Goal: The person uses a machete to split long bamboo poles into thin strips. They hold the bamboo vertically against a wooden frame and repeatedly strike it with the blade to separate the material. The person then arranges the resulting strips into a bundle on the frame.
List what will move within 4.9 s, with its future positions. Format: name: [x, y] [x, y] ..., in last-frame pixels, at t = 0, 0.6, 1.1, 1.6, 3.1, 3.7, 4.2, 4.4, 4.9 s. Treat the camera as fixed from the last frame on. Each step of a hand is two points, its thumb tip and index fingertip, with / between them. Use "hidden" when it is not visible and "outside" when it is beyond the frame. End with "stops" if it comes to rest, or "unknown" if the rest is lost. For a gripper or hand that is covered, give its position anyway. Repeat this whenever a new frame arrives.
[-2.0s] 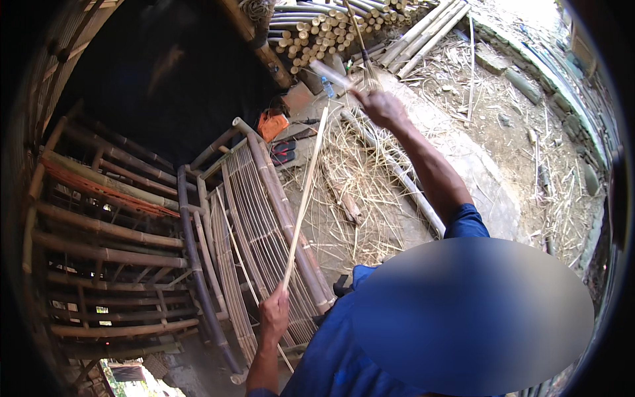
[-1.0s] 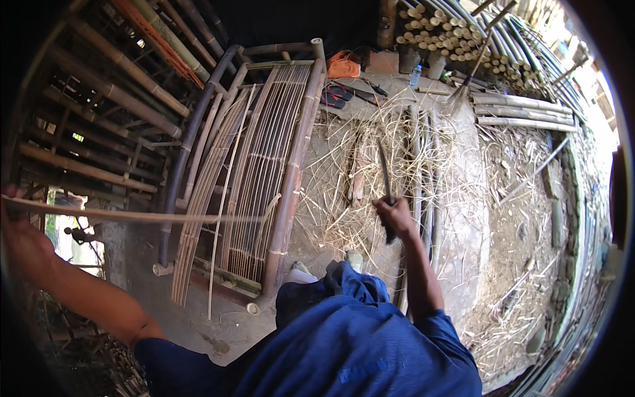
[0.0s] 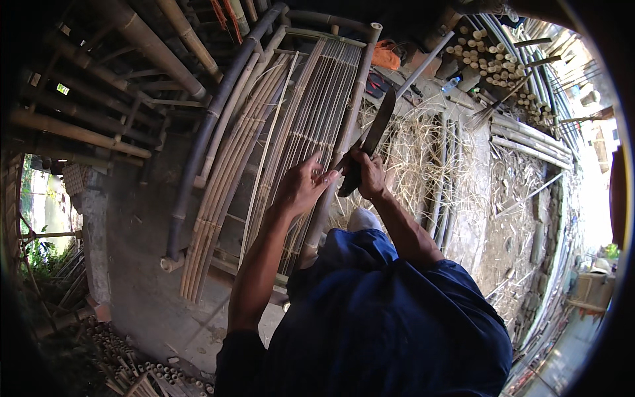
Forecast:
machete: [370, 142] [327, 127] [310, 84] [317, 76] [273, 176] [266, 164] [264, 164] [280, 160] [336, 170]
long thin bamboo strip: [337, 167] [320, 186] [300, 157] [308, 155] [312, 181] [307, 179] [306, 180] [304, 169] [304, 169]
left hand: [333, 176]/[320, 158] [212, 153]/[217, 154] [296, 229]/[293, 228] [283, 198]/[287, 204] [254, 235]/[245, 246] [255, 227]/[245, 236] [254, 229]/[244, 238] [256, 227]/[245, 235] [264, 195]/[264, 197]
right hand: [356, 152]/[349, 159] [319, 140]/[317, 151] [306, 93]/[304, 100] [310, 83]/[308, 92] [284, 166]/[273, 165] [277, 156]/[269, 155] [275, 157]/[269, 155] [295, 155]/[286, 153] [395, 186]/[395, 182]

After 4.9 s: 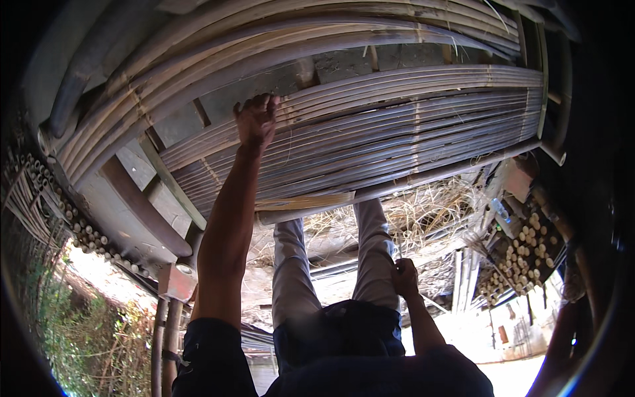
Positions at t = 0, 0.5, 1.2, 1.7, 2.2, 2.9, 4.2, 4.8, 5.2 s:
machete: [386, 200] [394, 246] [389, 245] [384, 236] [514, 148] [504, 156] [442, 313] [423, 365] [454, 345]
long thin bamboo strip: [248, 69] [248, 69] [248, 69] [248, 69] [248, 69] [248, 69] [400, 180] [428, 290] [401, 311]
left hand: [277, 100]/[274, 101] [273, 114]/[262, 111] [261, 112]/[255, 110] [395, 88]/[387, 68] [401, 71]/[385, 76] [409, 74]/[390, 75] [429, 332]/[443, 304] [419, 371]/[419, 355] [373, 394]/[389, 380]
right hand: [393, 268]/[397, 264] [392, 266]/[396, 261] [385, 261]/[389, 259] [383, 259]/[386, 259] [501, 174]/[519, 157] [491, 169]/[498, 165] [431, 329]/[416, 316] [412, 371]/[412, 351] [443, 353]/[431, 337]

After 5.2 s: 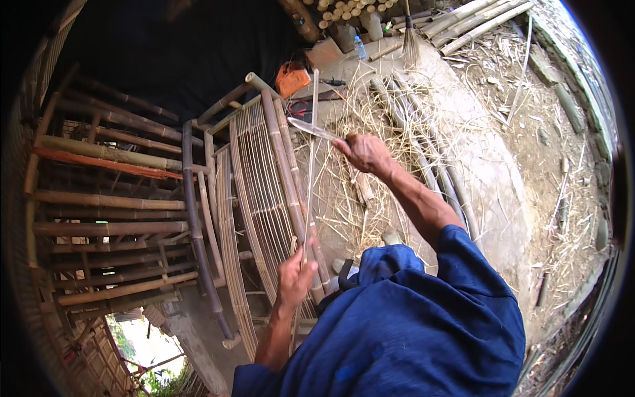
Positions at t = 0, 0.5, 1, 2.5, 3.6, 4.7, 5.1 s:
machete: [321, 134] [348, 83] [290, 216] [297, 167] [304, 182] [332, 188] [301, 165]
long thin bamboo strip: [308, 218] [293, 231] [291, 213] [287, 216] [296, 220] [128, 253] [190, 222]
left hand: [315, 262]/[309, 239] [289, 279]/[305, 275] [308, 216]/[291, 199] [303, 243]/[296, 222] [309, 249]/[300, 222] [100, 242]/[97, 226] [163, 272]/[154, 240]
right hand: [334, 142]/[352, 153] [361, 99]/[376, 120] [309, 222]/[326, 211] [311, 175]/[332, 170] [319, 190]/[336, 180] [318, 210]/[325, 216] [282, 188]/[275, 182]

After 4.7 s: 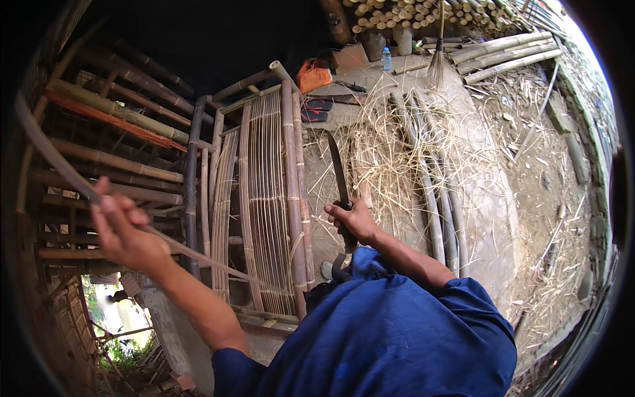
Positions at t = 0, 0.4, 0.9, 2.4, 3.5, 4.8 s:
machete: [342, 189] [321, 160] [367, 117] [416, 88] [335, 153] [384, 110]
long thin bamboo strip: [129, 216] [207, 194] [328, 210] [355, 196] [321, 188] [338, 193]
left hand: [99, 199]/[99, 181] [164, 243]/[160, 207] [319, 262]/[327, 245] [309, 319]/[305, 297] [323, 232]/[324, 215] [291, 292]/[301, 294]
right hand: [325, 208]/[330, 215] [301, 178]/[291, 171] [346, 131]/[343, 136] [419, 81]/[415, 106] [351, 158]/[369, 156] [369, 112]/[368, 127]

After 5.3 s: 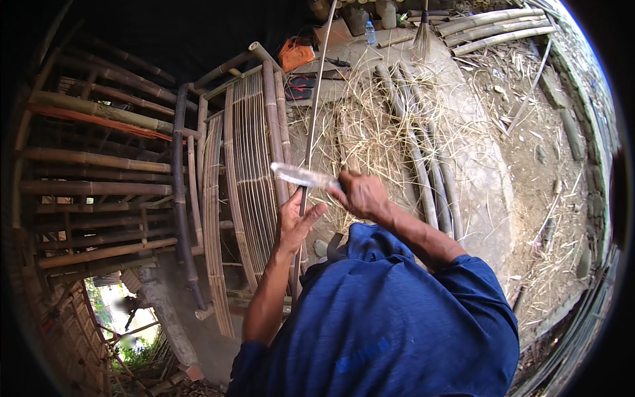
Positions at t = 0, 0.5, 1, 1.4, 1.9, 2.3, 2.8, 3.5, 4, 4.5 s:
machete: [314, 180] [314, 158] [368, 60] [372, 73] [296, 153] [332, 81] [361, 47] [336, 152] [375, 48] [310, 168]
long thin bamboo strip: [306, 179] [304, 182] [323, 166] [341, 151] [293, 135] [301, 176] [308, 158] [319, 169] [320, 172] [303, 183]
left hand: [323, 205]/[310, 181] [323, 208]/[313, 186] [300, 286]/[293, 259] [288, 278]/[285, 256] [291, 162]/[298, 150] [299, 211]/[299, 190] [287, 277]/[282, 253] [314, 197]/[330, 204] [295, 275]/[305, 276] [311, 217]/[311, 201]
right hand: [328, 189]/[347, 187] [326, 170]/[344, 172] [377, 72]/[386, 96] [357, 85]/[355, 93] [312, 164]/[333, 145] [343, 96]/[361, 109] [374, 57]/[390, 73] [322, 173]/[326, 181] [358, 46]/[362, 67] [322, 177]/[343, 178]

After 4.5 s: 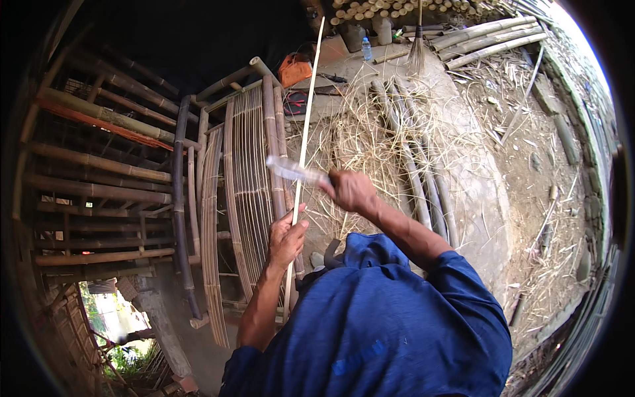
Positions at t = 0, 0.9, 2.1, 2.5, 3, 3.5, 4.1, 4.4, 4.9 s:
machete: [306, 175] [351, 8] [353, 56] [315, 88] [315, 80] [378, 18] [289, 177] [293, 146] [345, 53]
long thin bamboo strip: [299, 189] [313, 174] [319, 169] [306, 165] [299, 166] [319, 145] [287, 176] [289, 192] [315, 174]
left hand: [306, 221]/[306, 206] [292, 304]/[300, 291] [287, 320]/[284, 296] [297, 197]/[296, 176] [298, 194]/[296, 176] [270, 281]/[275, 264] [294, 216]/[290, 197] [293, 242]/[288, 219] [291, 294]/[287, 272]
right hand: [317, 184]/[337, 185] [367, 23]/[384, 50] [354, 46]/[349, 70] [301, 104]/[300, 112] [327, 90]/[347, 100] [387, 30]/[398, 46] [303, 184]/[323, 172] [306, 152]/[326, 151] [355, 63]/[377, 78]

